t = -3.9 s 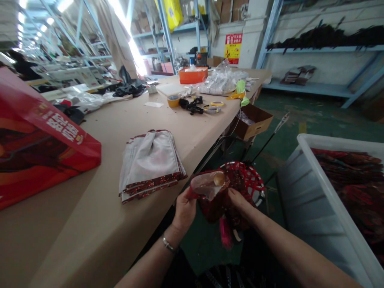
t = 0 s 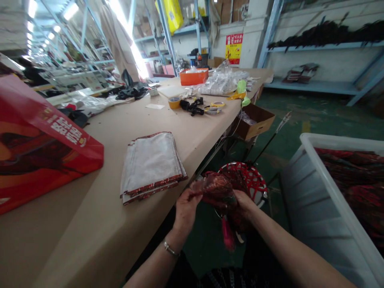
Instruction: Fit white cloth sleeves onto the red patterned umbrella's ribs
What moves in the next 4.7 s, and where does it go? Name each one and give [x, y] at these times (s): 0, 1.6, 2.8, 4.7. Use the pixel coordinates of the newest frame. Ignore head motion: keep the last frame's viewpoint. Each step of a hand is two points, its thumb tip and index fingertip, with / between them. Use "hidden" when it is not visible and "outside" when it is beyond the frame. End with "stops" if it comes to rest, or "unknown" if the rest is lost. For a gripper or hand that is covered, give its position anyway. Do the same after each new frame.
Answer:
red patterned sleeve with white lining: [217, 194] [243, 209] hidden hidden
red patterned sleeve with white lining: [151, 162] [151, 162] [142, 163] [226, 189]
left hand: [202, 194]/[200, 197] [139, 192]/[145, 192] [114, 189]/[118, 192] [218, 193]/[213, 181]
right hand: [228, 188]/[225, 192] [243, 192]/[245, 187] [155, 165]/[152, 153] [224, 185]/[219, 191]

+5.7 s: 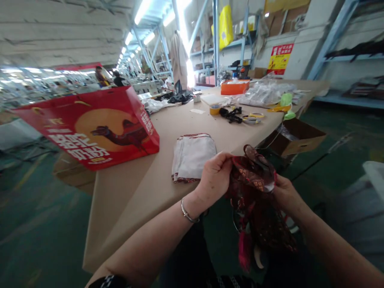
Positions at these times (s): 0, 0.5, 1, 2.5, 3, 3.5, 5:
red patterned sleeve with white lining: [252, 178] [258, 200] [264, 221] hidden hidden hidden hidden
red patterned sleeve with white lining: [195, 155] [195, 155] [195, 155] [276, 222] [251, 197] [260, 194] [249, 201]
left hand: [233, 162]/[239, 164] [180, 179]/[185, 175] [181, 180]/[182, 182] [256, 191]/[251, 195] [248, 196]/[245, 200] [249, 186]/[248, 185] [228, 196]/[228, 198]

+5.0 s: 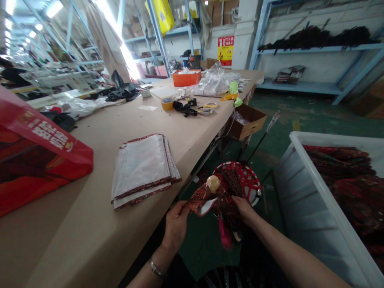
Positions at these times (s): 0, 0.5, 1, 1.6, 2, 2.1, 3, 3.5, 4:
red patterned sleeve with white lining: [213, 198] [222, 135] [235, 199] [211, 198] hidden hidden hidden hidden hidden
red patterned sleeve with white lining: [142, 166] [142, 166] [142, 166] [143, 165] [135, 165] [135, 164] [142, 176] [167, 208] [217, 228]
left hand: [189, 203]/[190, 205] [151, 158]/[151, 154] [125, 199]/[129, 193] [121, 192]/[126, 196] [124, 194]/[124, 200] [120, 192]/[120, 199] [123, 196]/[131, 200] [173, 218]/[176, 219] [208, 229]/[205, 231]

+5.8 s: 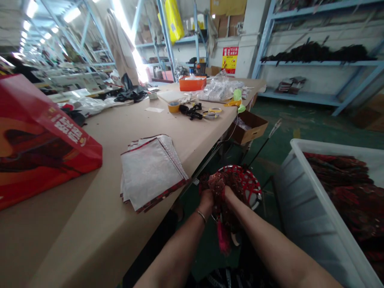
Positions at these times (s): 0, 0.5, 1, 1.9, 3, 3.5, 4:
red patterned sleeve with white lining: [217, 190] [214, 194] [211, 199] [240, 190] [224, 196] hidden hidden
red patterned sleeve with white lining: [151, 174] [151, 174] [151, 174] [151, 174] [108, 159] [85, 169] hidden

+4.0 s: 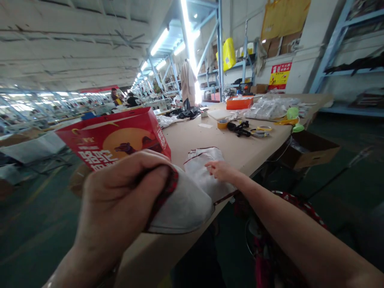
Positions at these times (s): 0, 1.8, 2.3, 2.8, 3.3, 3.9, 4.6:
red patterned sleeve with white lining: hidden [278, 239] [277, 201] [275, 225] [268, 191] [261, 208] [313, 193]
right hand: [210, 168]/[207, 168] [287, 233]/[274, 237] [281, 187]/[279, 191] [268, 215]/[264, 218] [281, 209]/[273, 206] [280, 219]/[277, 212] [316, 194]/[314, 196]

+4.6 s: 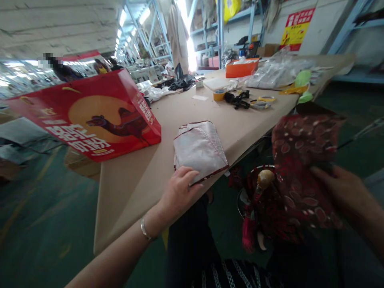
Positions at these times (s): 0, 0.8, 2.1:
red patterned sleeve with white lining: [306, 168] [281, 203] [281, 203]
red patterned sleeve with white lining: [200, 152] [200, 152] [215, 193]
left hand: [200, 182]/[201, 176] [195, 180]/[196, 182] [220, 217]/[224, 219]
right hand: [309, 168]/[306, 170] [232, 218]/[229, 221] [227, 213]/[227, 221]

